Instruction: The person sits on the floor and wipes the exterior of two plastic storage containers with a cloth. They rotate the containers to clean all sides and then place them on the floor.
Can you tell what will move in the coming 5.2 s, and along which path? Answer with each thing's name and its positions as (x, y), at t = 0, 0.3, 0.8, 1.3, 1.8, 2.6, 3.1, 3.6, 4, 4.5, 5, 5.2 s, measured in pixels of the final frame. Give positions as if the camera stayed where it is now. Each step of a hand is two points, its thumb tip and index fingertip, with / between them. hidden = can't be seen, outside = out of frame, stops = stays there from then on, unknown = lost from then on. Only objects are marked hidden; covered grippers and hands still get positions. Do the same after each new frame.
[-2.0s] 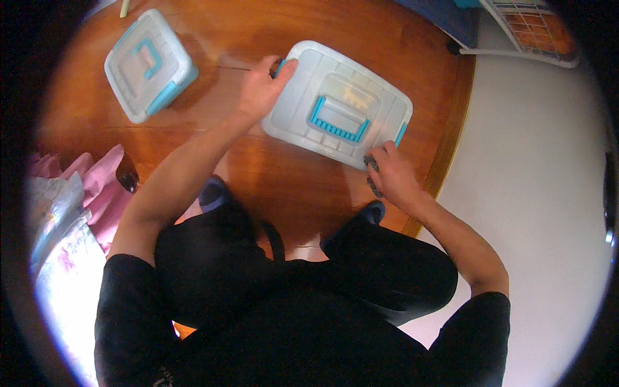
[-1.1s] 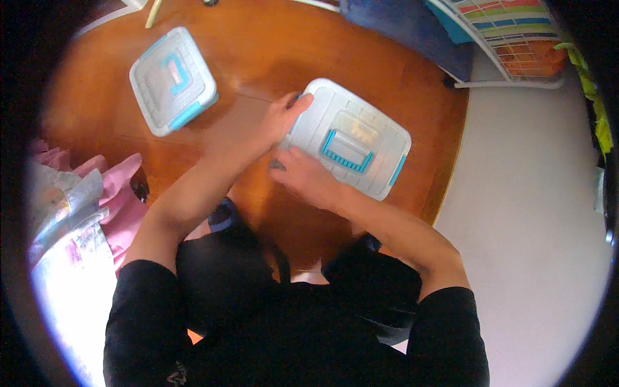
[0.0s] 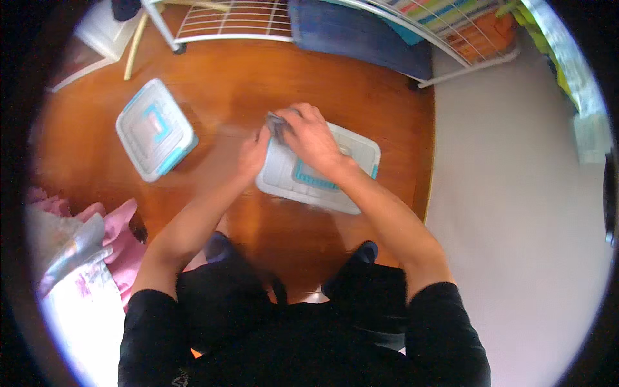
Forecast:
large blue storage box with white lid: (319, 164) (319, 163) (315, 162) (341, 159) (377, 185) (375, 198) (385, 213) (368, 175) (365, 170) (369, 179) (364, 193) (367, 191)
grey cleaning cloth: (278, 127) (302, 129) (386, 165) (406, 154) (378, 101) (394, 138) (348, 175) (406, 170) (400, 171) (389, 167) (382, 165) (418, 154)
left hand: (267, 123)/(267, 135) (271, 127)/(265, 136) (275, 125)/(265, 137) (302, 116)/(283, 115) (354, 135)/(322, 127) (344, 234)/(335, 204) (362, 239)/(363, 219) (355, 214)/(356, 195) (340, 198)/(316, 181) (333, 201)/(307, 179) (336, 182)/(305, 159) (345, 177)/(315, 160)
right hand: (289, 179)/(283, 165) (318, 140)/(309, 123) (396, 160)/(389, 158) (421, 146)/(411, 142) (393, 120)/(396, 99) (412, 144)/(396, 128) (373, 171)/(364, 159) (420, 184)/(404, 165) (404, 172)/(396, 161) (392, 157)/(386, 148) (386, 148)/(377, 142) (430, 137)/(415, 130)

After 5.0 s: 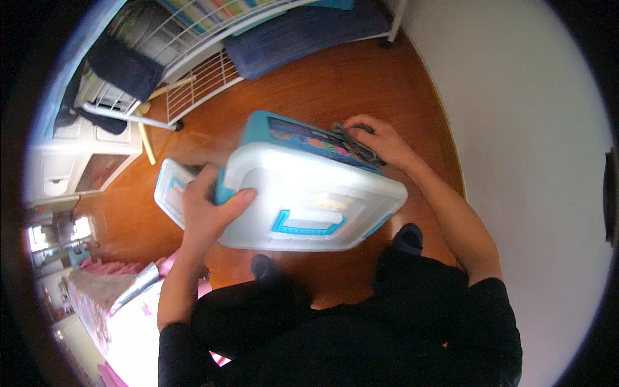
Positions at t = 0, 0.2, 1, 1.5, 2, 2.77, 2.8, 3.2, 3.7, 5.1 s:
large blue storage box with white lid: (308, 189) (311, 184) (294, 171) (265, 129) (279, 126) (300, 148) (301, 150) (313, 162) (327, 189) (347, 169)
grey cleaning cloth: (358, 145) (364, 118) (348, 108) (377, 110) (374, 114) (372, 112) (371, 114) (369, 129) (332, 122) (384, 109)
left hand: (256, 192)/(238, 182) (266, 184)/(254, 178) (225, 165)/(216, 161) (186, 138)/(195, 136) (202, 138)/(213, 138) (266, 137)/(248, 109) (274, 138)/(256, 112) (301, 153)/(284, 142) (310, 169)/(298, 160) (312, 202)/(290, 175)
right hand: (350, 126)/(343, 125) (362, 92)/(348, 94) (350, 98)/(343, 93) (379, 89)/(366, 91) (359, 96)/(365, 84) (360, 122)/(363, 87) (357, 126)/(360, 90) (356, 149)/(355, 111) (320, 123)/(315, 105) (383, 117)/(368, 106)

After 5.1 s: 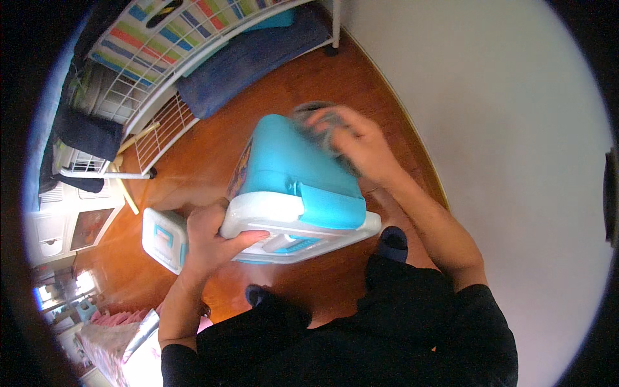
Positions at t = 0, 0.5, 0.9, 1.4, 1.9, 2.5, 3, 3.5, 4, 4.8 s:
large blue storage box with white lid: (298, 196) (261, 188) (276, 175) (255, 153) (238, 149) (246, 154) (253, 141) (294, 191) (274, 131) (249, 108)
grey cleaning cloth: (321, 128) (353, 137) (335, 71) (354, 99) (319, 154) (308, 116) (313, 100) (319, 83) (342, 182) (325, 160)
left hand: (268, 236)/(245, 213) (212, 191)/(207, 176) (217, 156)/(220, 147) (201, 139)/(209, 135) (189, 134)/(194, 133) (182, 141)/(206, 131) (188, 130)/(215, 120) (232, 158)/(255, 150) (214, 142)/(235, 128) (206, 150)/(216, 141)
right hand: (321, 136)/(305, 128) (355, 105)/(339, 106) (336, 86)/(313, 81) (359, 78)/(345, 69) (314, 128)/(303, 118) (306, 92)/(288, 92) (303, 144)/(292, 153) (326, 89)/(314, 86) (329, 137)/(318, 143) (313, 152)/(316, 133)

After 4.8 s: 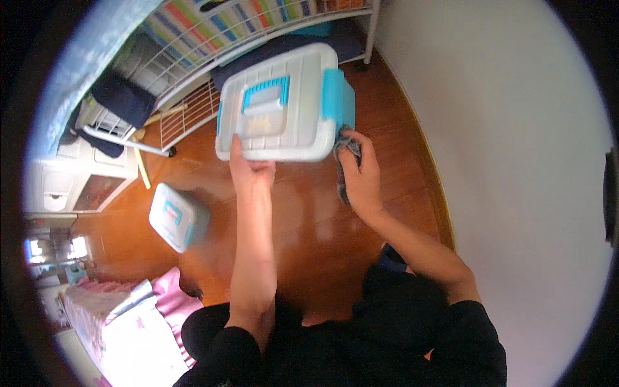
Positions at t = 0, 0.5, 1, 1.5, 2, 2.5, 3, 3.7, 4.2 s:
large blue storage box with white lid: (282, 104) (272, 83) (291, 87) (324, 102) (327, 134) (304, 108) (156, 203) (155, 213) (127, 203)
grey cleaning cloth: (345, 163) (342, 79) (347, 129) (349, 160) (393, 85) (364, 176) (370, 169) (324, 154) (169, 175)
left hand: (235, 135)/(246, 129) (241, 134)/(255, 124) (266, 137)/(282, 128) (272, 136)/(287, 127) (270, 142)/(283, 136) (246, 122)/(261, 119) (121, 204)/(135, 197) (120, 215)/(121, 219) (173, 201)/(156, 181)
right hand: (336, 153)/(341, 137) (352, 69)/(351, 54) (377, 84)/(372, 78) (371, 120)/(362, 122) (402, 98)/(389, 98) (371, 146)/(357, 148) (378, 144)/(361, 151) (318, 130)/(310, 143) (176, 168)/(182, 166)

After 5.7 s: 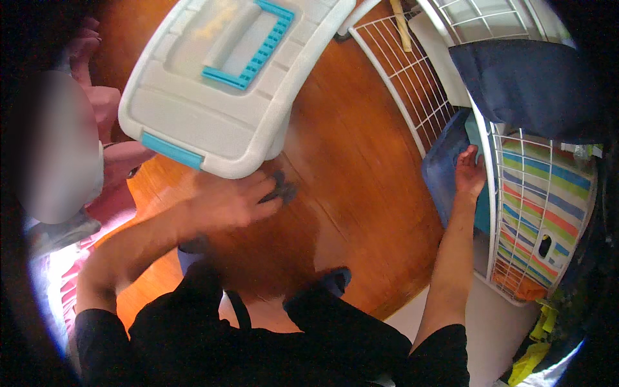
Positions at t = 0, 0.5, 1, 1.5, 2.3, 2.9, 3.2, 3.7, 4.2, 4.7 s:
grey cleaning cloth: (278, 191) (228, 180) (249, 144) (237, 165) (272, 183) (295, 158) (236, 151) (215, 166) (306, 159) (350, 176)
white-lidded storage box with grey handle: hidden hidden hidden hidden (460, 174) (403, 206) (348, 180) (305, 197) stops
left hand: (252, 203)/(270, 194) (212, 165)/(221, 152) (235, 139)/(249, 119) (222, 163)/(234, 142) (269, 176)/(282, 156) (298, 136)/(303, 129) (232, 142)/(240, 131) (214, 144)/(220, 136) (286, 170)/(302, 150) (366, 155)/(356, 145)
right hand: (485, 159)/(480, 149) (490, 156)/(491, 154) (485, 165)/(488, 167) (488, 157)/(486, 152) (474, 208)/(469, 197) (438, 237)/(433, 216) (396, 197)/(387, 175) (343, 198)/(336, 182) (347, 195)/(346, 186) (344, 216)/(339, 214)

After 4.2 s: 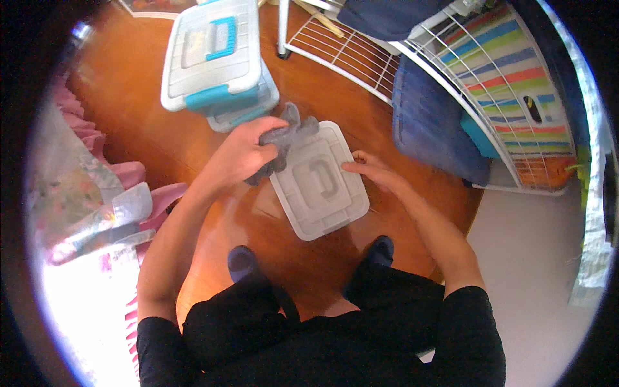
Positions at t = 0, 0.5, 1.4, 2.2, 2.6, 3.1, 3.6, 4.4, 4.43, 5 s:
grey cleaning cloth: (285, 140) (327, 141) (412, 203) (441, 191) (394, 196) (426, 204) (438, 216) (416, 207) (414, 205) (401, 213)
white-lidded storage box with grey handle: (317, 181) (320, 187) (306, 169) (369, 209) (390, 242) (368, 231) (355, 216) (359, 216) (359, 216) (363, 220)
left hand: (274, 151)/(281, 137) (329, 120)/(321, 118) (277, 186)/(276, 187) (331, 220)/(332, 203) (358, 244)/(357, 236) (345, 224)/(349, 217) (336, 195)/(334, 196) (337, 196)/(337, 197) (338, 197)/(338, 198) (346, 201)/(338, 206)
right hand: (344, 165)/(345, 162) (354, 186)/(352, 189) (428, 197)/(417, 190) (463, 191)/(453, 174) (404, 206)/(412, 187) (439, 200)/(436, 187) (450, 207)/(445, 199) (422, 198)/(425, 188) (421, 198)/(425, 187) (403, 209)/(404, 199)

